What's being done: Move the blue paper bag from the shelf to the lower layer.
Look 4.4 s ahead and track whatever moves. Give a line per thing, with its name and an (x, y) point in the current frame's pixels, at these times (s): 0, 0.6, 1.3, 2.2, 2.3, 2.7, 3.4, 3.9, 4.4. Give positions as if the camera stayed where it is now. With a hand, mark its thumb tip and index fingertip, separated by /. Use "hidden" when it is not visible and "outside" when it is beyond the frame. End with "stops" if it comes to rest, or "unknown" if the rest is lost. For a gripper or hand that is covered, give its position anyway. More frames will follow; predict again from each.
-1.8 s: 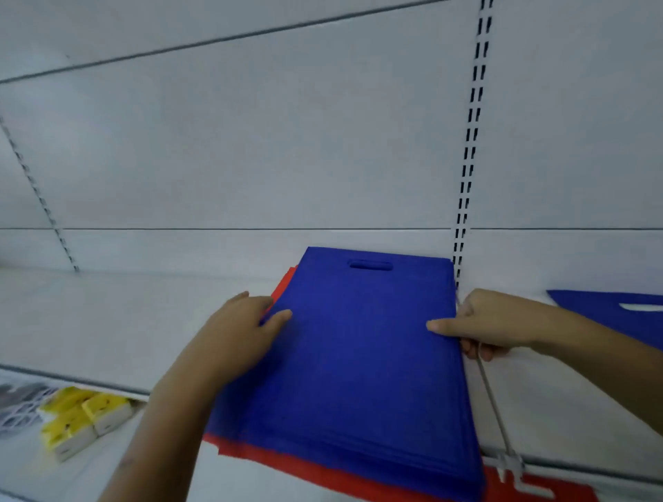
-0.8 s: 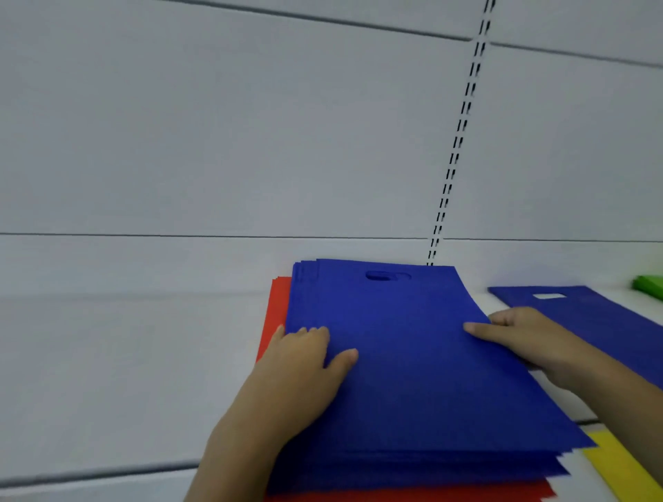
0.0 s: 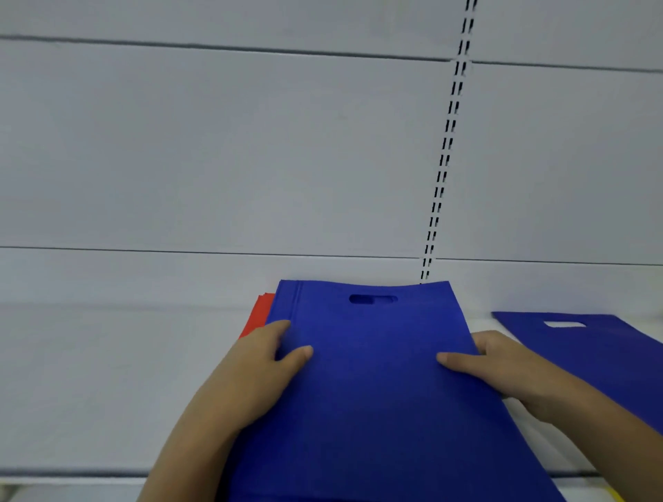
blue bag with cut-out handle: (375, 388) (383, 371) (401, 426) hidden hidden outside outside (629, 391) (658, 394)
left hand: (311, 341)/(292, 310) (309, 338)/(281, 306) (315, 315)/(314, 327) outside outside outside outside (534, 347)/(518, 350) (558, 345)/(531, 340)
right hand: (436, 350)/(433, 361) (454, 329)/(444, 328) (498, 365)/(491, 358) unknown

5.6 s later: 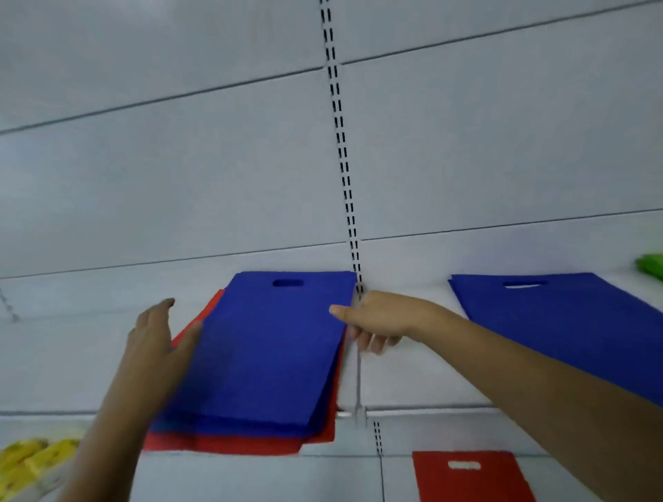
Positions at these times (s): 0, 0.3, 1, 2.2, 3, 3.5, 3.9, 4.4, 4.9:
blue bag with cut-out handle: (264, 347) (264, 347) (287, 347) (301, 324) (468, 393) outside outside (561, 342) (546, 346)
left hand: (195, 330)/(170, 306) (219, 334)/(202, 352) (219, 330)/(197, 347) (230, 308)/(214, 321) (372, 299)/(365, 328) outside outside (503, 303)/(479, 301) (501, 313)/(463, 300)
right hand: (329, 310)/(353, 342) (316, 319)/(338, 337) (317, 325)/(321, 328) (329, 303)/(327, 301) (584, 367)/(564, 353) unknown

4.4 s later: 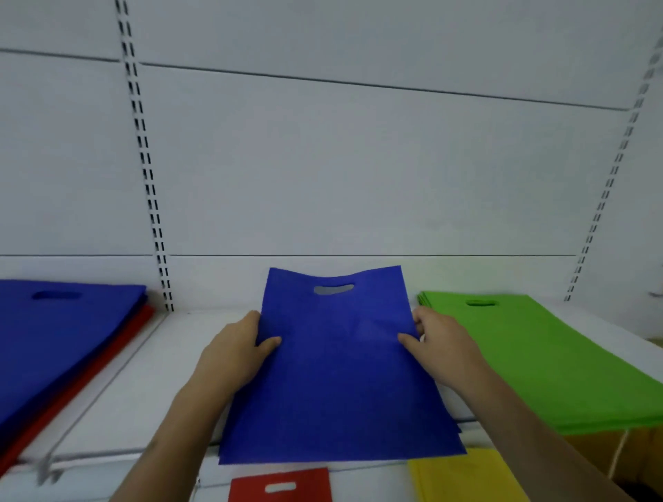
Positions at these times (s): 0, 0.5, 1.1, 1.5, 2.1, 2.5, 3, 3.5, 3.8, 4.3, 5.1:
blue bag with cut-out handle: (338, 367) (329, 371) (350, 360) stops
blue bag with cut-out handle: (47, 342) (47, 342) (47, 342) (47, 342) (47, 342) (48, 368) (68, 367) (83, 364) (66, 390) (216, 475) (456, 481)
left hand: (278, 331)/(260, 328) (275, 341)/(251, 327) (49, 415)/(68, 401) outside outside outside outside outside outside (101, 382)/(83, 396) (383, 404)/(357, 432)
right hand: (400, 331)/(411, 329) (389, 339)/(400, 311) (207, 408)/(203, 401) (52, 379)/(54, 395) (49, 348)/(75, 379) (72, 353)/(93, 377) (69, 347)/(81, 365) (84, 335)/(80, 333) (75, 344)/(75, 334) (248, 494)/(282, 493) (603, 476)/(582, 483)

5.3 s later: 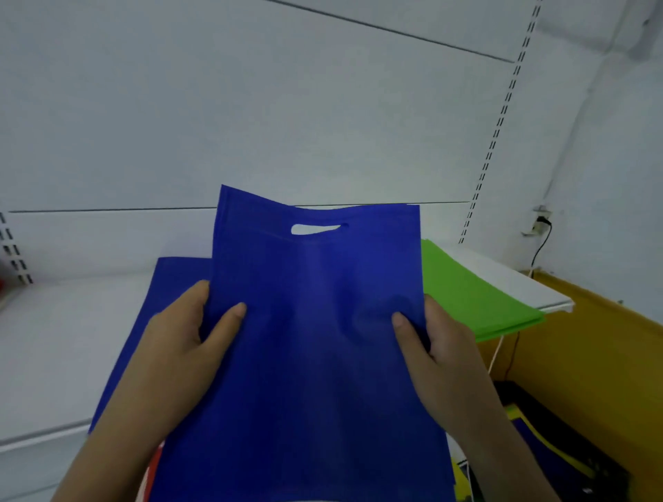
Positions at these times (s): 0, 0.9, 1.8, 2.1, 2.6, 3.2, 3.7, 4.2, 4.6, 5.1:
blue bag with cut-out handle: (311, 352) (241, 319) (256, 317) stops
blue bag with cut-out handle: outside outside outside outside outside outside outside outside outside (365, 492)
left hand: (243, 302)/(218, 328) (164, 313)/(149, 291) outside unknown
right hand: (395, 309)/(396, 326) (300, 284)/(309, 260) outside outside outside outside outside outside outside (559, 480)/(534, 450)

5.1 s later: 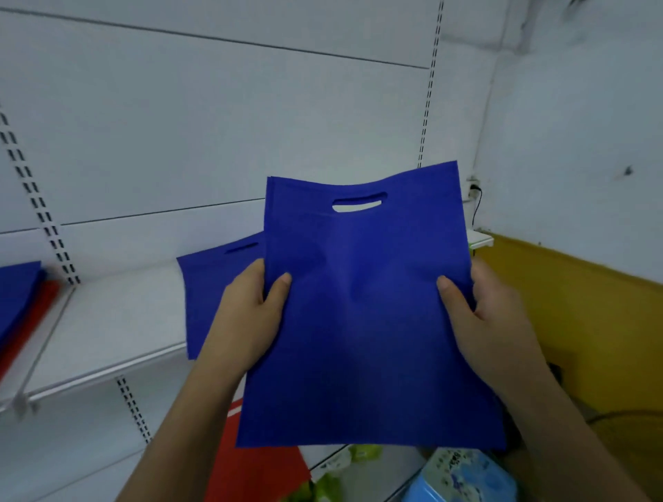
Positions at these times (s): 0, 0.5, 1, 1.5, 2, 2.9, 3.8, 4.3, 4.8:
blue bag with cut-out handle: (365, 316) (324, 281) (262, 281) (264, 295) (246, 285) stops
blue bag with cut-out handle: (15, 295) (15, 295) (15, 295) (15, 295) (15, 295) (15, 295) outside outside outside
left hand: (286, 267)/(290, 277) (265, 246)/(265, 259) (204, 271)/(189, 281) (206, 277)/(187, 273) (77, 303)/(87, 294) outside outside outside outside
right hand: (443, 273)/(437, 272) (375, 251)/(376, 255) (295, 249)/(315, 246) (295, 255)/(310, 247) (208, 264)/(206, 259) outside/(18, 331) outside/(19, 326) outside/(12, 334) outside

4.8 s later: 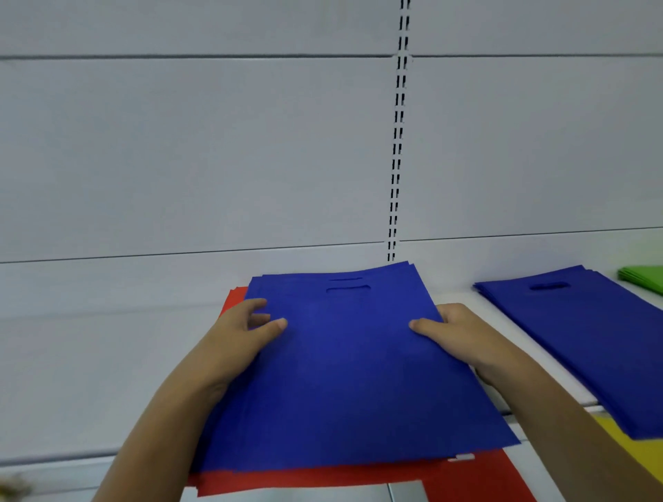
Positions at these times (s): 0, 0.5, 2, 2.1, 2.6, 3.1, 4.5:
blue bag with cut-out handle: (352, 367) (360, 388) outside outside (621, 333) (605, 349) (575, 325)
left hand: (286, 318)/(269, 296) (288, 322)/(285, 336) outside outside (576, 304)/(543, 287) (560, 327)/(529, 328) (252, 352)/(239, 326)
right hand: (412, 321)/(409, 337) (426, 332)/(414, 338) outside outside outside outside (410, 338)/(420, 353)

